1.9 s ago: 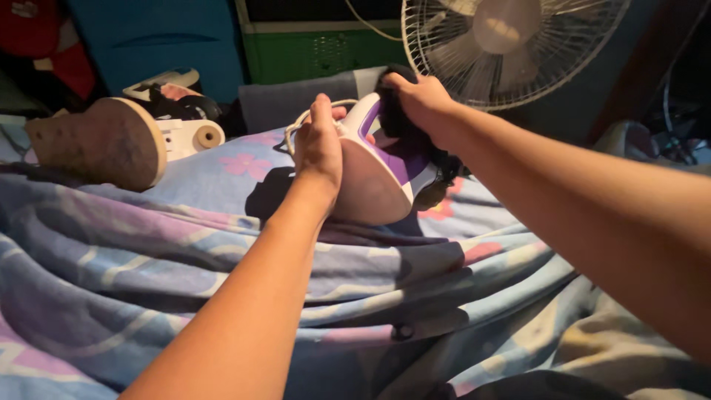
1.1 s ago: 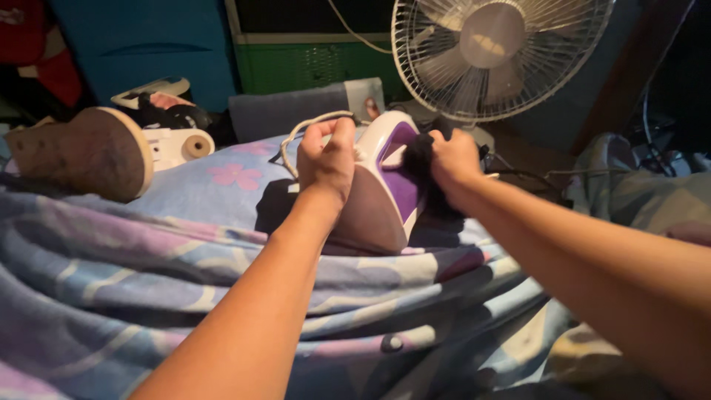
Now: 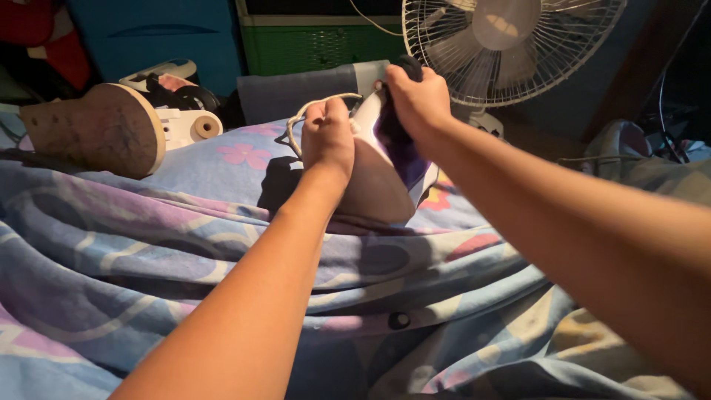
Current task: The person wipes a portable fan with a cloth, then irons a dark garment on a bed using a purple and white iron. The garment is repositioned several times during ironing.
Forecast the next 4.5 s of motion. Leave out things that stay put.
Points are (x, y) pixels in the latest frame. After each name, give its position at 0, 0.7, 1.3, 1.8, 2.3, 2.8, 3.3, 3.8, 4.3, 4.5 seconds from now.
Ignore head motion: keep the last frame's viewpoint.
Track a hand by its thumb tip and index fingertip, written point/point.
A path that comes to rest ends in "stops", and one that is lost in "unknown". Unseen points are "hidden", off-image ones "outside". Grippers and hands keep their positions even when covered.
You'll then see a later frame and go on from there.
purple and white iron: (381, 162) (387, 164) (368, 162) (368, 151) (369, 156) (357, 157) (351, 158) (350, 160) (359, 162) (351, 164)
black cloth: (398, 111) (433, 124) (400, 151) (427, 125) (437, 131) (420, 130) (401, 138) (409, 146) (413, 152) (411, 154)
left hand: (332, 98)/(336, 107) (374, 107)/(338, 102) (382, 95)/(357, 74) (375, 105)/(344, 106) (360, 119)/(356, 111) (350, 123)/(347, 117) (362, 90)/(345, 117) (348, 87)/(342, 118) (356, 89)/(347, 125) (352, 87)/(347, 119)
right hand: (382, 71)/(384, 82) (421, 102)/(426, 101) (388, 152)/(395, 136) (412, 115)/(423, 115) (419, 103)/(425, 106) (408, 113)/(410, 109) (388, 129)/(389, 115) (391, 126)/(394, 114) (390, 135)/(390, 122) (386, 135)/(386, 126)

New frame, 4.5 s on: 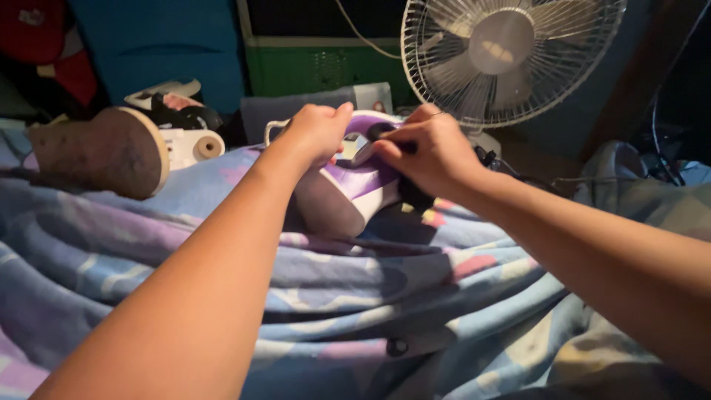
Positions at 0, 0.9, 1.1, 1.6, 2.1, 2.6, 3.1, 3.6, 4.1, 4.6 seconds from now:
purple and white iron: (350, 178) (347, 173) (344, 170) (330, 174) (345, 167) (362, 169) (369, 170) (370, 169) (376, 173) (384, 190)
black cloth: (409, 169) (415, 186) (404, 183) (362, 127) (397, 117) (404, 123) (436, 110) (439, 129) (441, 131) (441, 137)
left hand: (351, 103)/(346, 133) (350, 102)/(344, 129) (344, 102)/(338, 125) (340, 101)/(333, 127) (340, 100)/(339, 127) (358, 97)/(355, 126) (368, 103)/(360, 128) (372, 119)/(357, 124) (379, 120)/(363, 124) (375, 104)/(363, 134)
right hand: (385, 150)/(384, 141) (357, 151)/(369, 153) (359, 144)/(365, 139) (359, 145)/(365, 110) (383, 128)/(392, 116) (394, 118)/(396, 117) (425, 105)/(432, 102) (428, 111)/(427, 122) (430, 115)/(431, 121) (436, 128)/(433, 122)

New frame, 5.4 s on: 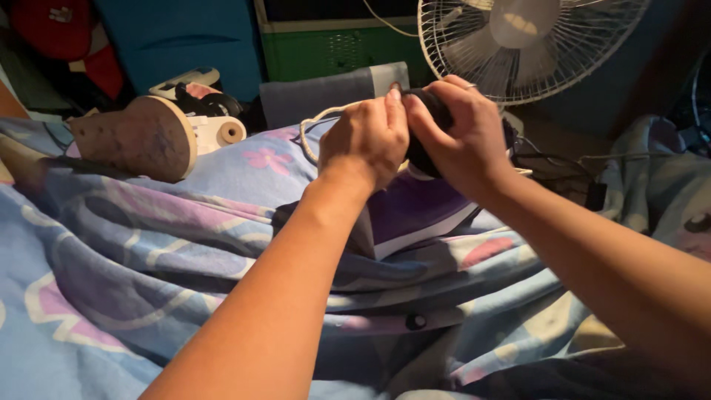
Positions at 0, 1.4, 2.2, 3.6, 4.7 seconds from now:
purple and white iron: (413, 200) (416, 180) (455, 159) (376, 167) (336, 123)
black cloth: (429, 128) (433, 135) (400, 191) (432, 152) (374, 183)
left hand: (400, 89)/(399, 118) (350, 96)/(367, 118) (446, 113)/(389, 132) (400, 104)/(363, 132) (288, 69)/(303, 116)
right hand: (428, 109)/(435, 115) (427, 108)/(426, 108) (373, 213)/(398, 163) (427, 141)/(456, 112) (393, 102)/(347, 115)

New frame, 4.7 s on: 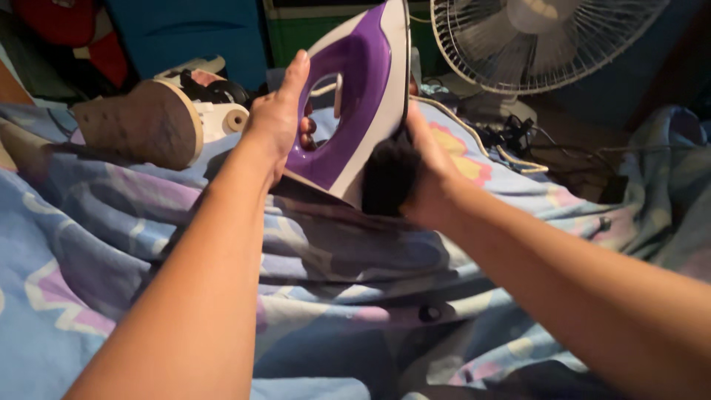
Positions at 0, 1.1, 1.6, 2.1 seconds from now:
purple and white iron: (351, 111) (431, 160) (400, 172) (429, 157)
black cloth: (389, 172) (534, 200) (441, 144) (479, 39)
left hand: (305, 54)/(317, 104) (444, 82)/(396, 114) (396, 61)/(378, 98) (400, 74)/(386, 102)
right hand: (410, 89)/(363, 102) (524, 180)/(509, 150) (414, 155)/(433, 120) (479, 65)/(483, 42)

